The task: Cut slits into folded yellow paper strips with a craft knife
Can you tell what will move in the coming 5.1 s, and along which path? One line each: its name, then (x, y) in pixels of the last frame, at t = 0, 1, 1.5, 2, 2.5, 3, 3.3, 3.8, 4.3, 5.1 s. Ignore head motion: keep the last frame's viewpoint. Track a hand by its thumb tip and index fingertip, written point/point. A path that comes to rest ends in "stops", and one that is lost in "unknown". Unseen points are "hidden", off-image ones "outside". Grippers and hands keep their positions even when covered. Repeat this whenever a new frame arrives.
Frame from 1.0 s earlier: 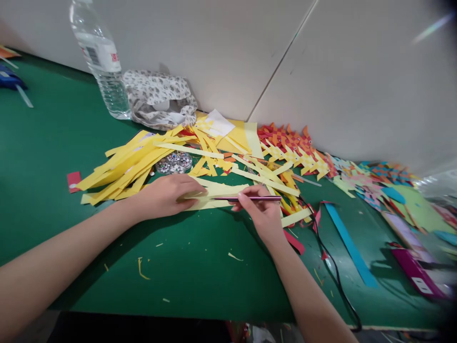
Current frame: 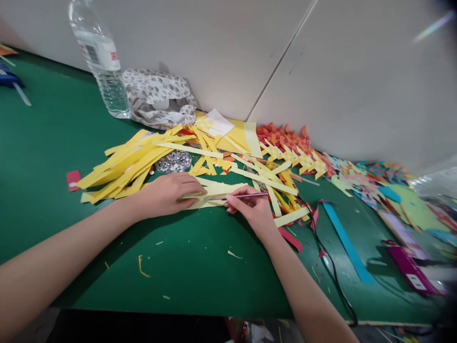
pink craft knife: (239, 196) (249, 194) (264, 192) (280, 187) (289, 190) (240, 199) stops
right hand: (226, 198)/(231, 198) (236, 194)/(242, 195) (252, 188)/(259, 187) (269, 181)/(276, 183) (271, 182)/(279, 186) (226, 200)/(235, 202) (230, 198)/(237, 203) (226, 202)/(234, 203) stops

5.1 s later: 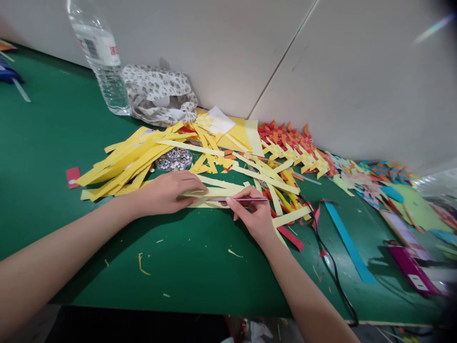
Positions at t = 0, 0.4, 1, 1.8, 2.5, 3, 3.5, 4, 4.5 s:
pink craft knife: (240, 200) (246, 199) (235, 199) (241, 197) (249, 197) (251, 195) (255, 194) (269, 192) (288, 191)
left hand: (194, 198)/(205, 194) (179, 201)/(200, 192) (182, 200)/(198, 193) stops
right hand: (227, 199)/(234, 202) (234, 195)/(240, 201) (223, 199)/(228, 201) (231, 196)/(238, 199) (240, 194)/(245, 198) (243, 192)/(248, 196) (248, 192)/(254, 195) (262, 190)/(266, 194) (280, 188)/(283, 193)

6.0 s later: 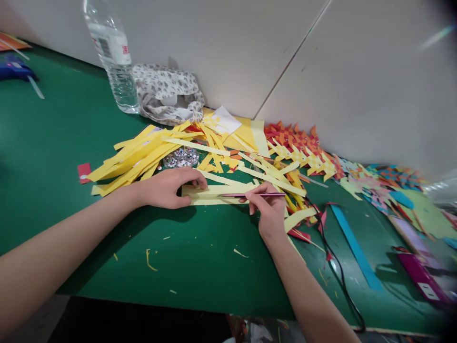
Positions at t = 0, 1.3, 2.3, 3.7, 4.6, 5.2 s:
pink craft knife: (254, 195) (235, 199) (269, 195) (244, 197) (256, 194) (258, 194)
left hand: (187, 197)/(203, 189) (187, 200)/(203, 191) (199, 196)/(201, 193) (197, 196)/(204, 193) (198, 196)/(205, 192) (189, 196)/(198, 189)
right hand: (245, 192)/(249, 196) (224, 200)/(228, 198) (259, 193)/(263, 197) (234, 196)/(240, 199) (249, 192)/(254, 196) (250, 191)/(255, 195)

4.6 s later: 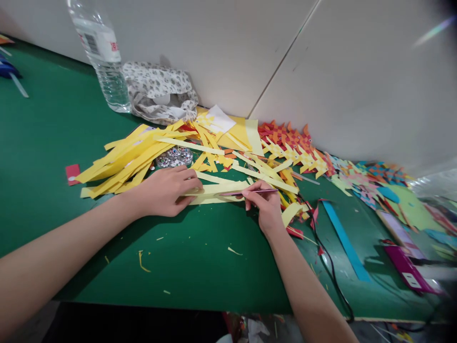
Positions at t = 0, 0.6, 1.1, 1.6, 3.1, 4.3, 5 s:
pink craft knife: (249, 192) (251, 193) (247, 194) (243, 194) (269, 190) (241, 194) (241, 194)
left hand: (192, 196)/(199, 192) (183, 196)/(192, 189) (198, 196)/(199, 191) stops
right hand: (243, 190)/(247, 194) (244, 189)/(248, 194) (236, 192)/(241, 196) (233, 192)/(240, 197) (261, 188)/(265, 192) (231, 193)/(238, 197) (230, 192)/(238, 197)

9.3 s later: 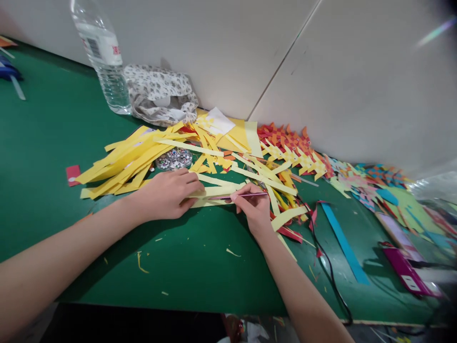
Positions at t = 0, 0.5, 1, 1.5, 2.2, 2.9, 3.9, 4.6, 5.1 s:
pink craft knife: (240, 195) (274, 188) (257, 186) (250, 189) (267, 185) (284, 184) (250, 187) (256, 188) (258, 187)
folded pale yellow paper strip: (204, 196) (204, 164) (214, 195) (211, 205) (207, 184) (190, 164) (216, 204) (214, 209) (215, 198)
narrow pale yellow paper strip: hidden hidden hidden hidden (237, 179) (255, 180) hidden hidden hidden
left hand: (194, 197)/(200, 194) (199, 170)/(193, 173) (226, 184)/(214, 196) (219, 184)/(212, 202) (205, 166)/(196, 183) (186, 150)/(182, 169) (214, 185)/(204, 202) (215, 187)/(204, 204) (212, 180)/(201, 199)
right hand: (230, 194)/(236, 199) (262, 177)/(256, 174) (229, 179)/(249, 187) (222, 186)/(243, 189) (241, 177)/(260, 185) (268, 169)/(283, 183) (223, 190)/(241, 198) (233, 184)/(246, 194) (226, 186)/(245, 194)

